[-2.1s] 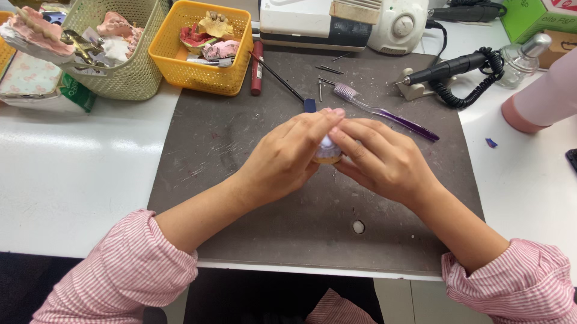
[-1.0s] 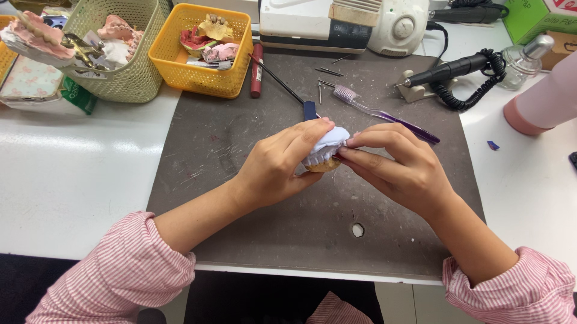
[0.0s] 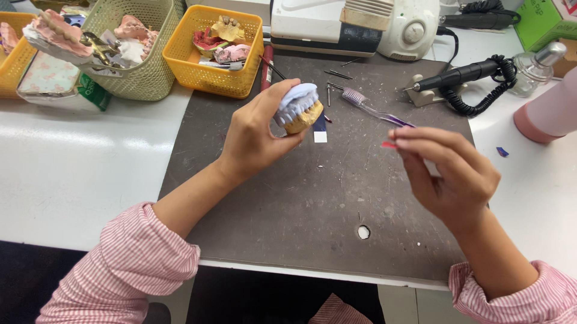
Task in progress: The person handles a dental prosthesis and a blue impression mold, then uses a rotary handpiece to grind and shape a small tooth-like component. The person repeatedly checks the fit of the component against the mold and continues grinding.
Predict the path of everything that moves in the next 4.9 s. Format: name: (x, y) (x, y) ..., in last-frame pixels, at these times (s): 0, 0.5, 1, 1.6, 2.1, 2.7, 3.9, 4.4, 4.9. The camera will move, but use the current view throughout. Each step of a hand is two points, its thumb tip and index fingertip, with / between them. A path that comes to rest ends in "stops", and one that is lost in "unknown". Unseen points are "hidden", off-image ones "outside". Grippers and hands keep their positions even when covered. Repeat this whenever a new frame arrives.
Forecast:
pale blue dental cast: (297, 102) (327, 140) (326, 151) (303, 121) (291, 123) (275, 126) stops
yellow dental arch model: (306, 118) (323, 156) (320, 160) (316, 165) (314, 170) (319, 163) (311, 157) (312, 145) (310, 144)
small red articulating paper: (389, 145) (350, 128) stops
dark blue paper strip with white end: (319, 127) (319, 127) (319, 127) (319, 127) (319, 127) (319, 127) (319, 127) (319, 121) (310, 77)
small tooth-like dental crown: hidden hidden hidden hidden hidden (321, 170) (312, 161) hidden hidden
left hand: (308, 130)/(297, 79) (314, 162)/(327, 123) (326, 169)/(328, 141) (305, 128)/(304, 104) (318, 158)/(314, 114) (316, 182)/(318, 163) (310, 165)/(307, 158) (321, 191)/(321, 184) (324, 185)/(324, 178)
right hand: (396, 139)/(401, 136) (361, 150)/(360, 140) (359, 154)/(361, 149) (330, 176)/(325, 143) (333, 176)/(327, 158) (332, 179)/(333, 163) (330, 172)/(328, 159) (332, 129)/(341, 126) (322, 81)/(323, 79)

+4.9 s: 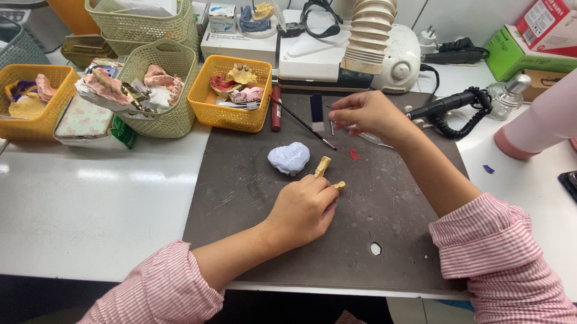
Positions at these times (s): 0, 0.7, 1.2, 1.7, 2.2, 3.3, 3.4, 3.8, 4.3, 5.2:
dark blue paper strip with white end: (317, 112) (308, 123) stops
small tooth-like dental crown: hidden hidden hidden (356, 185) (364, 209) (368, 213) (367, 213) (367, 213) stops
black rotary handpiece with coiled cord: (440, 105) (440, 105) (447, 105) (517, 158) (479, 240) (440, 258) (439, 260) (439, 263) (436, 259) (430, 262)
left hand: (333, 207)/(332, 200) (332, 210)/(331, 206) (339, 190)/(349, 181) (353, 189)/(358, 172) (358, 213)/(359, 203) (363, 218)/(365, 206) (361, 218)/(363, 207) (362, 218)/(364, 207) (360, 216)/(362, 204) (357, 215)/(359, 206)
right hand: (325, 114)/(325, 111) (465, 76)/(447, 98) (415, 71)/(423, 91) (499, 154)/(488, 146) (405, 232)/(424, 209) (385, 249)/(411, 227) (386, 251)/(411, 228) (402, 256)/(412, 230) (379, 240)/(412, 225) (373, 254)/(403, 230)

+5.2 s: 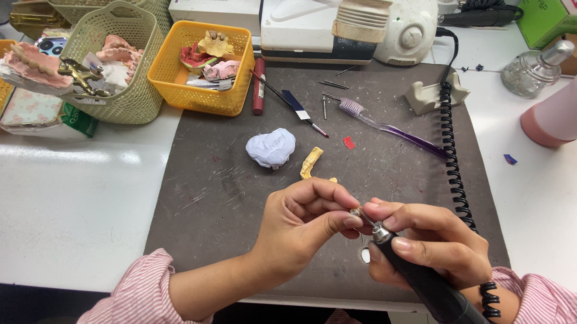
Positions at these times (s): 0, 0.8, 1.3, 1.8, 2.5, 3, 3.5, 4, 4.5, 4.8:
black rotary handpiece with coiled cord: (430, 281) (432, 276) (430, 281) (429, 280) (464, 281) (457, 286) (455, 287) (453, 288) (454, 287) (441, 288)
left hand: (348, 216)/(351, 204) (346, 211)/(352, 199) (347, 212)/(353, 200) (345, 212)/(351, 201) (353, 226)/(353, 211) (353, 228)/(355, 214) (353, 227)/(355, 214) (353, 226)/(355, 213) (351, 225)/(351, 213) (350, 222)/(349, 209)
right hand: (365, 261)/(399, 241) (363, 239)/(396, 227) (363, 255)/(398, 239) (363, 245)/(397, 232) (384, 253)/(413, 233) (381, 259)/(412, 240) (378, 256)/(411, 239) (378, 255)/(410, 240) (379, 252)/(412, 238) (372, 254)/(404, 243)

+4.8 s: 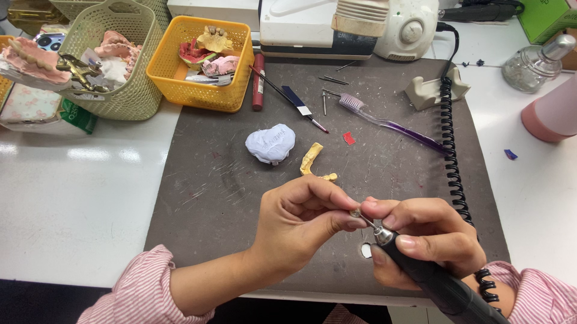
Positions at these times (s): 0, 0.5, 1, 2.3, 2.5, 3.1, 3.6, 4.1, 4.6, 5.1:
small tooth-like dental crown: (355, 212) (353, 215) (354, 212) (358, 212) (357, 211) (350, 199) (352, 202) (351, 202) stops
black rotary handpiece with coiled cord: (441, 283) (440, 284) (440, 280) (447, 280) (447, 281) (467, 277) (465, 267) stops
right hand: (372, 249)/(404, 237) (369, 251)/(400, 239) (371, 244)/(401, 231) (377, 249)/(408, 232) (376, 249)/(407, 231) (384, 242)/(415, 223) (377, 236)/(402, 217) (374, 234)/(399, 214) stops

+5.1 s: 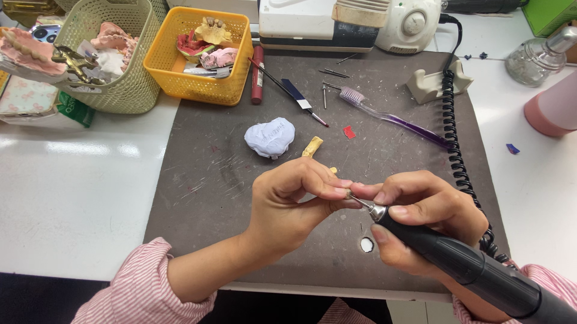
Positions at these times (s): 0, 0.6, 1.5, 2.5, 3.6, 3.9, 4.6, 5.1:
black rotary handpiece with coiled cord: (461, 261) (459, 262) (460, 261) (462, 260) (459, 262) (459, 265) (474, 253) (471, 255)
right hand: (370, 229)/(395, 208) (369, 230)/(397, 209) (372, 229)/(397, 206) (373, 228)/(398, 204) (370, 229)/(399, 207) (369, 231)/(399, 209) (385, 230)/(411, 207) (379, 230)/(405, 205)

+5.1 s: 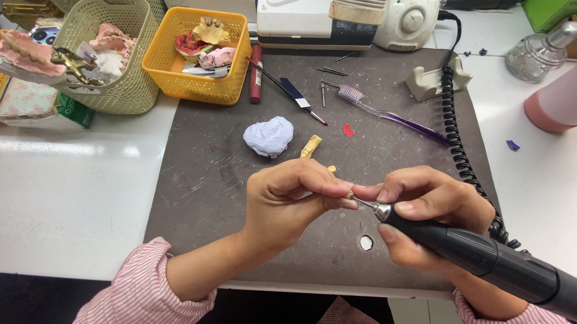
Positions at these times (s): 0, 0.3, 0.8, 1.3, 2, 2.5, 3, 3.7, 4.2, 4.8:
small tooth-like dental crown: (349, 194) (349, 196) (348, 199) (346, 197) (346, 196) (350, 196) (356, 200) (357, 204) (357, 203) (354, 200)
black rotary handpiece with coiled cord: (471, 252) (472, 254) (470, 257) (468, 258) (467, 258) (470, 261) (450, 272) (438, 272) (434, 270) (432, 269)
left hand: (343, 201)/(342, 192) (342, 203)/(340, 194) (342, 207)/(336, 199) (342, 204)/(336, 197) (342, 204)/(336, 197) (349, 203)/(347, 187) (348, 205)/(361, 189) (346, 208)/(362, 195) stops
right hand: (378, 228)/(405, 203) (380, 230)/(407, 206) (378, 233)/(405, 209) (375, 233)/(404, 208) (374, 232)/(403, 207) (382, 236)/(410, 212) (381, 246)/(413, 226) (371, 248)/(410, 228) (365, 237)/(407, 223) (363, 242)/(400, 221)

